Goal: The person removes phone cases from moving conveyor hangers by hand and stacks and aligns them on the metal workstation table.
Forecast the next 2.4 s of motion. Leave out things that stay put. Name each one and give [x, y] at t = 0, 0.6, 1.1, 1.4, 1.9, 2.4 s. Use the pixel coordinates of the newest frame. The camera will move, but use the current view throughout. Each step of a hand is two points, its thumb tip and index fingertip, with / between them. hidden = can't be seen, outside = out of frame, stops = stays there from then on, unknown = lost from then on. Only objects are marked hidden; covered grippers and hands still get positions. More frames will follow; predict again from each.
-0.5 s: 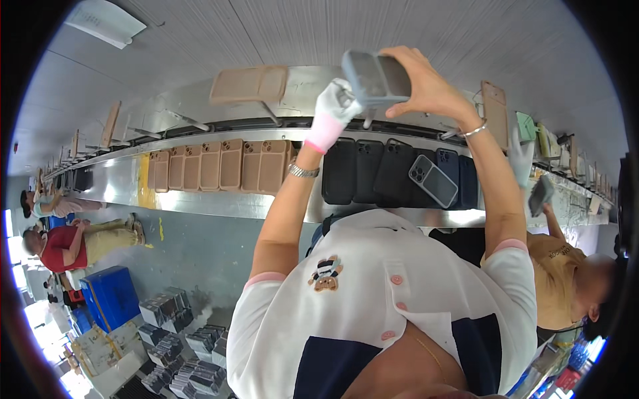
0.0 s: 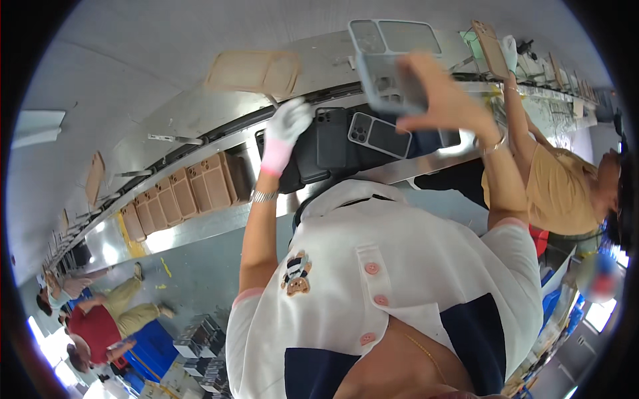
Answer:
stack of gray-blue clear phone cases: [393, 83] [360, 142] [165, 68] [218, 63] [291, 66] [312, 4]
gray-rimmed clear phone case: [379, 135] [356, 142] hidden hidden hidden hidden
left hand: [308, 119]/[298, 100] [184, 180]/[172, 174] [143, 141]/[139, 132] [185, 119]/[179, 115] [302, 81]/[292, 70] [183, 161]/[173, 158]
right hand: [401, 129]/[397, 62] [379, 170]/[363, 126] [174, 111]/[147, 56] [226, 111]/[199, 48] [320, 85]/[286, 43] [307, 45]/outside

